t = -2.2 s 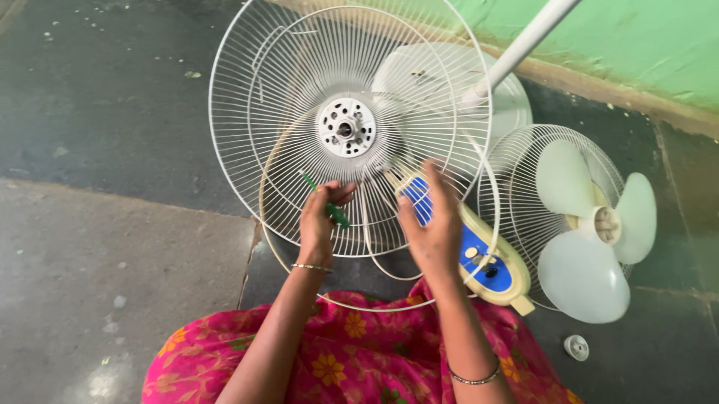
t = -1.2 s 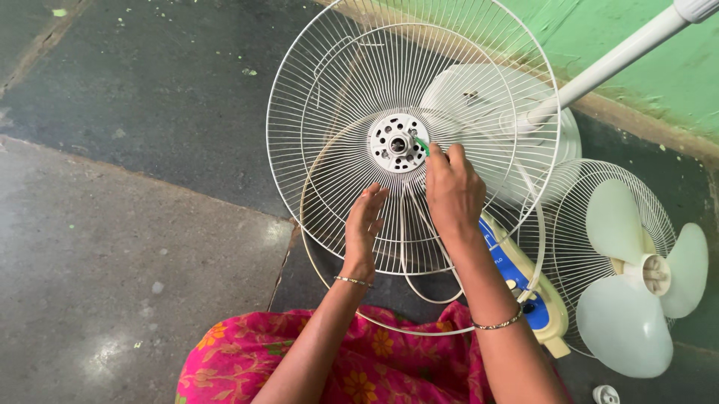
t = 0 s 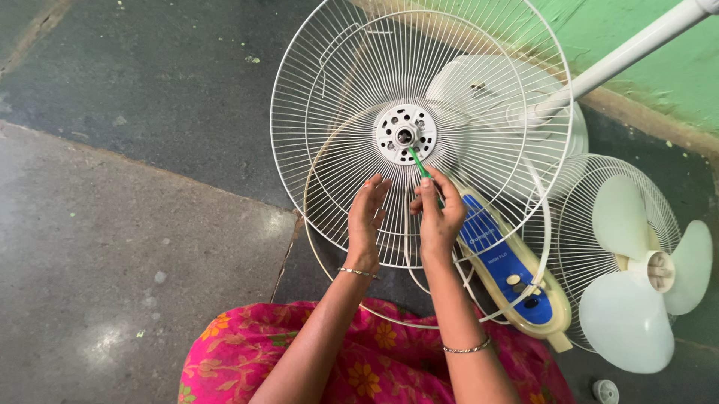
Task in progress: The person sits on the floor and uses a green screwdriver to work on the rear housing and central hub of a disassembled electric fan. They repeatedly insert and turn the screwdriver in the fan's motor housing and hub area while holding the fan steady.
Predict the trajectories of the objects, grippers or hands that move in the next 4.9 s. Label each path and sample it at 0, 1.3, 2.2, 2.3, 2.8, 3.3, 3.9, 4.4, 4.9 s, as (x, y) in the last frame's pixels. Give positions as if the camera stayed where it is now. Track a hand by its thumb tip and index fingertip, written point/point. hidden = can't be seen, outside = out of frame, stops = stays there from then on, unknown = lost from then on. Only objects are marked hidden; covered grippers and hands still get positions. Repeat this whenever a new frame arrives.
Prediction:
green screwdriver: (422, 169) (426, 136) (419, 166) (423, 165) (417, 155) (411, 147) (418, 157) (416, 191) (421, 203)
right hand: (425, 179)/(425, 166) (419, 159)/(409, 140) (414, 169)/(423, 160) (416, 163)/(423, 154) (409, 144)/(412, 142) (416, 145)/(410, 142) (413, 158)/(413, 145) (436, 198)/(424, 188) (428, 212)/(423, 198)

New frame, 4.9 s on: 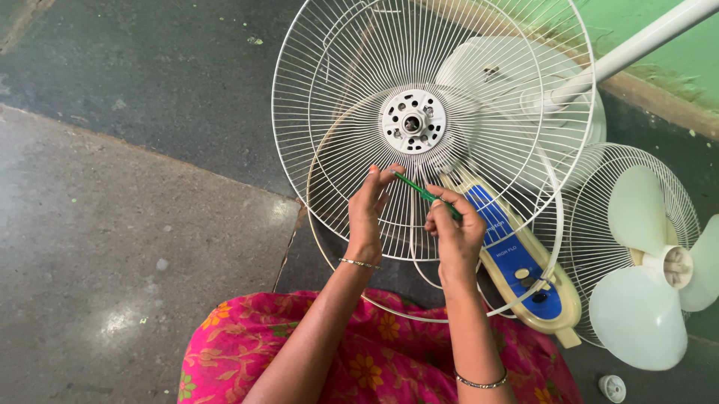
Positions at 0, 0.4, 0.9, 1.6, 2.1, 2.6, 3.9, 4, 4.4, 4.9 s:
green screwdriver: (428, 195) (459, 167) (447, 152) (451, 155) (447, 203) (442, 236) (449, 279) (454, 286) (458, 291) (499, 231)
fan head with rear grille and control panel: (412, 121) (412, 121) (412, 121) (412, 121) (412, 121) (412, 121) (411, 155) (414, 162) (418, 166) (420, 174)
left hand: (375, 172)/(399, 172) (380, 172)/(391, 168) (371, 171)/(387, 166) (389, 193)/(356, 172) (380, 206)/(352, 173) (369, 219)/(350, 192) (317, 237)/(287, 221) (321, 245)/(287, 227) (313, 248)/(303, 235) (358, 223)/(347, 224)
right hand: (435, 204)/(430, 189) (462, 171)/(465, 165) (448, 155)/(450, 145) (439, 148)/(437, 145) (450, 225)/(448, 208) (439, 267)/(450, 246) (457, 299)/(452, 288) (462, 304)/(456, 292) (466, 314)/(460, 297) (490, 259)/(486, 239)

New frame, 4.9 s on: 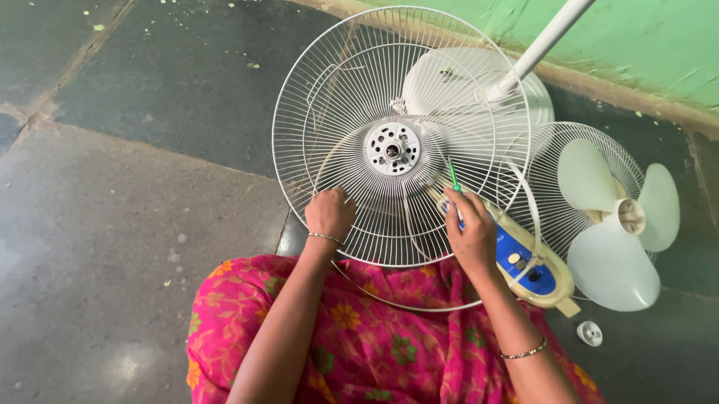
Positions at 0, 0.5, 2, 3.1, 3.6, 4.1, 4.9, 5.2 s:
green screwdriver: (455, 182) (431, 157) (592, 325) (448, 221) (366, 181) (405, 228) (530, 299) (475, 247)
left hand: (349, 201)/(341, 203) (364, 183)/(356, 168) (559, 324)/(564, 316) (436, 239)/(439, 237) (363, 204)/(364, 197) (388, 233)/(388, 225) (507, 304)/(509, 298) (458, 260)/(458, 256)
right hand: (452, 206)/(446, 190) (434, 169)/(437, 152) (634, 350)/(633, 342) outside (507, 267)/(518, 249) (404, 224)/(409, 221) (596, 399)/outside (578, 291)/(608, 283)

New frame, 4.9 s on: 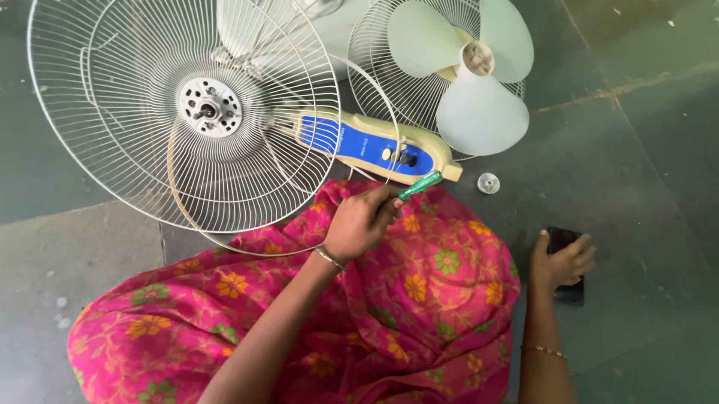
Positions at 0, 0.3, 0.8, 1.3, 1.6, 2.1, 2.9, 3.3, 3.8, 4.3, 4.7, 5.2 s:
green screwdriver: (416, 189) (343, 165) (278, 205) (273, 182) (270, 183) (315, 173) (485, 163) (509, 188) (537, 230) (564, 270) (576, 287) (556, 242)
small white plastic cap: (489, 183) (489, 183) (489, 183) (489, 183) (489, 183) (489, 183) (489, 183) (489, 183) (478, 188) (560, 275) (573, 292) (557, 253)
left hand: (396, 204)/(398, 197) (331, 187)/(332, 183) (261, 210)/(256, 202) (243, 186)/(241, 180) (233, 174)/(239, 177) (292, 170)/(293, 154) (484, 177)/(483, 178) (507, 196)/(499, 183) (466, 193)/(471, 173) (558, 284)/(556, 263) (562, 299)/(574, 275) (563, 271)/(559, 234)
right hand: (541, 233)/(590, 236) (473, 152)/(498, 129) (278, 211)/(277, 194) (272, 187)/(271, 175) (273, 193)/(271, 177) (321, 188)/(322, 180) (480, 193)/(479, 189) (555, 241)/(559, 236) (567, 275)/(591, 262) (554, 290)/(580, 273) (565, 290)/(581, 269) (582, 255)/(569, 246)

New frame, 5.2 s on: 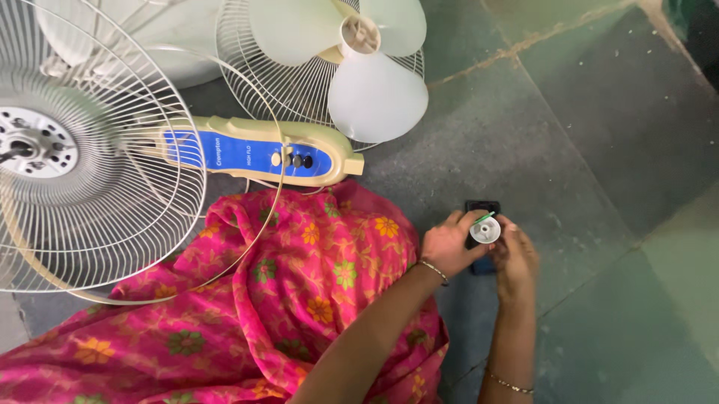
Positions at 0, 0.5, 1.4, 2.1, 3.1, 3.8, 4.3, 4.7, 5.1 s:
green screwdriver: (481, 220) (414, 178) (299, 161) (367, 188) (336, 183) hidden hidden (123, 195) (138, 217)
small white plastic cap: (485, 230) (431, 189) (327, 165) (380, 193) (360, 185) (170, 231) (145, 211) (152, 192) (148, 196)
left hand: (490, 249)/(484, 212) (439, 222)/(422, 163) (335, 202)/(300, 134) (397, 207)/(372, 176) (356, 182)/(352, 190) (152, 210)/(184, 251) (119, 196)/(162, 216) (129, 188)/(156, 194) (109, 192)/(136, 186)
right hand: (512, 227)/(500, 220) (462, 176)/(441, 168) (358, 174)/(352, 150) (448, 202)/(478, 185) (387, 185)/(387, 163) (168, 258)/(168, 206) (136, 230)/(137, 192) (149, 209)/(147, 175) (147, 193)/(137, 175)

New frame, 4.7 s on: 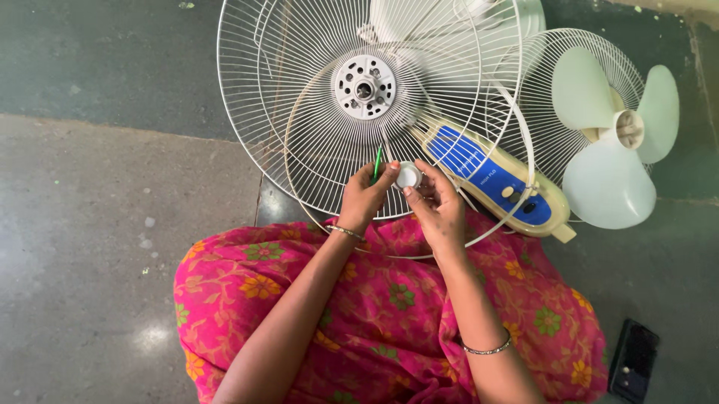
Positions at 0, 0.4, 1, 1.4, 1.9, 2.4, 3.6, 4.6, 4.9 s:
green screwdriver: (377, 166) (366, 185) (399, 170) (437, 181) (399, 204) (425, 109) (403, 153) (402, 122) (384, 123)
small white plastic cap: (408, 176) (392, 175) (382, 195) (376, 205) (365, 185) (353, 163) (381, 158) (347, 145) (342, 147)
left hand: (392, 164)/(395, 176) (360, 157)/(379, 162) (378, 163)/(369, 155) (379, 216)/(373, 193) (367, 156)/(363, 162) (340, 149)/(358, 160) (366, 148)/(377, 165) (339, 148)/(350, 155) (332, 149)/(341, 160)
right hand: (407, 189)/(416, 163) (401, 174)/(399, 157) (397, 189)/(400, 178) (430, 192)/(435, 172) (397, 212)/(398, 195) (413, 133)/(421, 105) (377, 176)/(389, 145) (399, 142)/(393, 126) (383, 135)/(385, 117)

